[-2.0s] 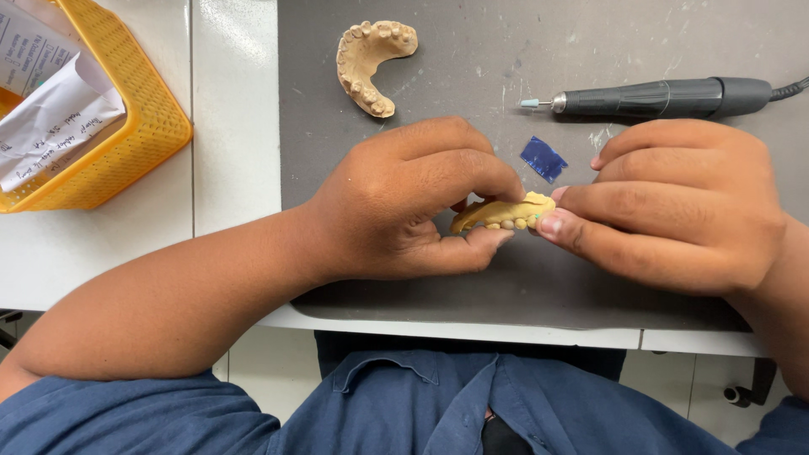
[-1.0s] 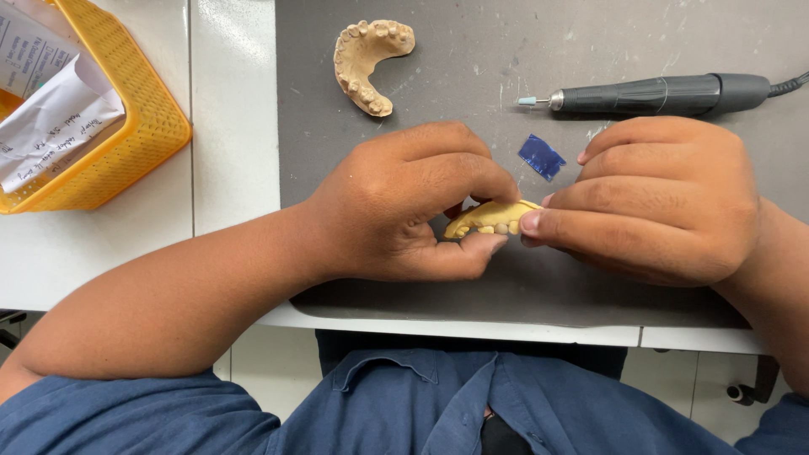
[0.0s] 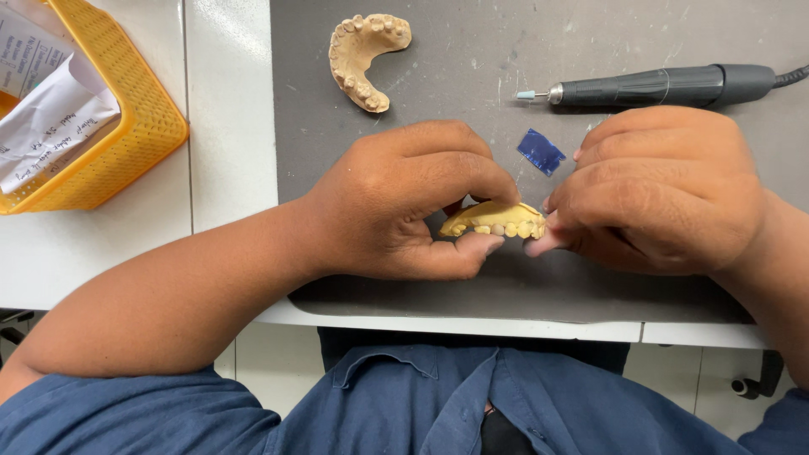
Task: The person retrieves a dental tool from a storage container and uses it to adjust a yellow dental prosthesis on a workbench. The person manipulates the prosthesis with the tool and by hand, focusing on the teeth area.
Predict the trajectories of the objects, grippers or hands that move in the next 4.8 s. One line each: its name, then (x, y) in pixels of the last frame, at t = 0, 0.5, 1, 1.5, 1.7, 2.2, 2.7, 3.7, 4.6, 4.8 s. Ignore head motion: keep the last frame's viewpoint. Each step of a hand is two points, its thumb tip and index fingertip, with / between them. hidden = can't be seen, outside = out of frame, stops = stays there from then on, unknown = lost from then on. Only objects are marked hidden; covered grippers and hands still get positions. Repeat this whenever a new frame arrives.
yellow dental arch model: (496, 219) (487, 213) (489, 227) (504, 231) (508, 236) (532, 228) (533, 225) (509, 224) (515, 214) (517, 210)
small white dental crown: (498, 230) (493, 223) (494, 236) (511, 240) (514, 243) hidden hidden (509, 235) (515, 225) (515, 220)
left hand: (491, 239)/(500, 207) (487, 233)/(496, 201) (486, 242)/(503, 210) (495, 250)/(511, 212) (502, 250)/(521, 213) (508, 239)/(519, 222) (505, 236)/(514, 221) (504, 247)/(513, 204) (507, 236)/(514, 196) (513, 236)/(511, 188)
right hand: (526, 249)/(560, 215) (518, 251)/(536, 216) (531, 241)/(541, 217) (526, 238)/(566, 222) (540, 230)/(576, 223) (611, 206)/(622, 196) (610, 206)/(621, 200) (545, 185)/(567, 167) (537, 224)/(552, 180) (541, 214)/(549, 176)

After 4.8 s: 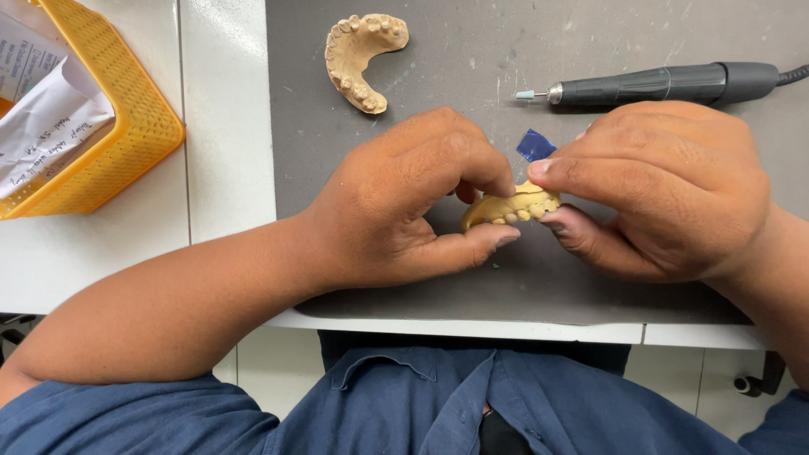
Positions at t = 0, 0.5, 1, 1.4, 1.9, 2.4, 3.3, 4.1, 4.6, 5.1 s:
yellow dental arch model: (512, 207) (513, 210) (512, 191) (502, 225) (502, 214) (524, 209) (521, 222) (512, 224) (505, 220) (515, 211)
small white dental crown: (511, 217) (524, 210) (521, 188) (523, 220) (534, 220) (585, 161) (574, 201) (547, 208) (526, 218) (523, 212)
left hand: (508, 234)/(505, 185) (510, 255)/(506, 196) (498, 213)/(484, 187) (501, 241)/(493, 224) (495, 232)/(483, 212) (501, 226)/(500, 205) (502, 243)/(497, 219) (502, 240)/(496, 220) (506, 235)/(497, 214) (502, 233)/(493, 212)
right hand: (537, 212)/(544, 173) (545, 193)/(559, 174) (534, 201)/(558, 156) (523, 230)/(537, 201) (526, 226)/(539, 195) (574, 173)/(599, 139) (573, 218)/(574, 182) (547, 223)/(556, 189) (527, 225)/(536, 200) (536, 232)/(556, 176)

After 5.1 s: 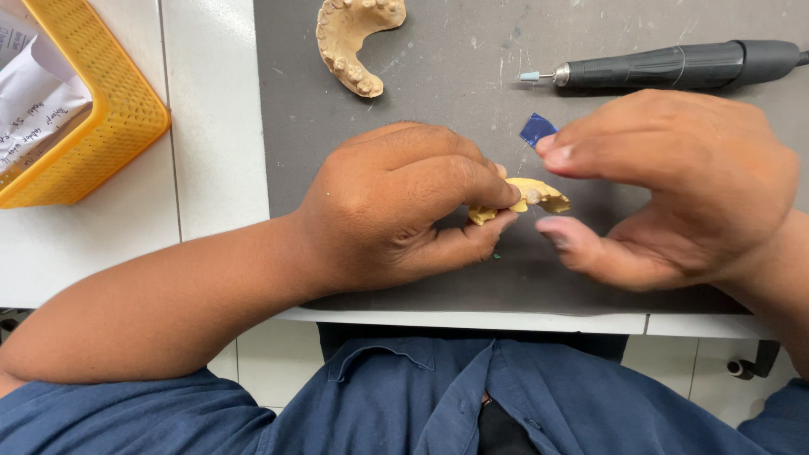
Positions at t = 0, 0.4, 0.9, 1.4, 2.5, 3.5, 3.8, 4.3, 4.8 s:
yellow dental arch model: (523, 195) (523, 190) (538, 201) (540, 204) (541, 230) (535, 202) (526, 195) stops
small white dental crown: (532, 196) (533, 195) (541, 211) (541, 219) (541, 245) (542, 214) (533, 205) stops
left hand: (508, 218)/(500, 196) (511, 215)/(502, 196) (509, 229)/(508, 208) (505, 247)/(518, 225) (524, 269)/(510, 252) (511, 219)/(523, 170) (504, 214)/(512, 173) stops
right hand: (544, 217)/(569, 155) (538, 228)/(565, 189) (537, 229)/(562, 166) (534, 237)/(542, 172) (525, 259)/(548, 202) (537, 225)/(554, 175) (528, 215)/(537, 158) (525, 221)/(537, 165) (526, 224)/(536, 165)

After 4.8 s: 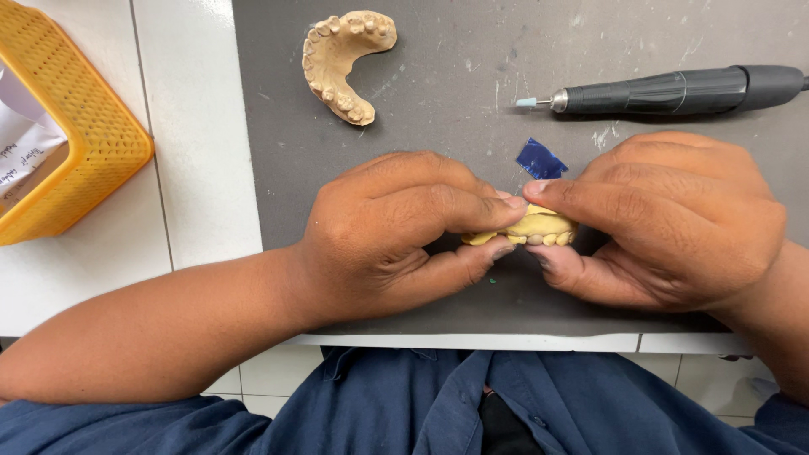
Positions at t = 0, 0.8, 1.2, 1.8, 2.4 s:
yellow dental arch model: (531, 226) (502, 153) (493, 138) (461, 164) (471, 110)
small white dental crown: (535, 239) (503, 166) (494, 145) (463, 174) hidden
left hand: (508, 247)/(516, 210) (470, 189)/(474, 155) (465, 159)/(472, 137) (436, 180)/(442, 154) (419, 117)/(435, 104)
right hand: (529, 249)/(538, 189) (653, 255)/(797, 183) (668, 367)/(759, 371) (757, 290)/outside (641, 189)/(685, 185)

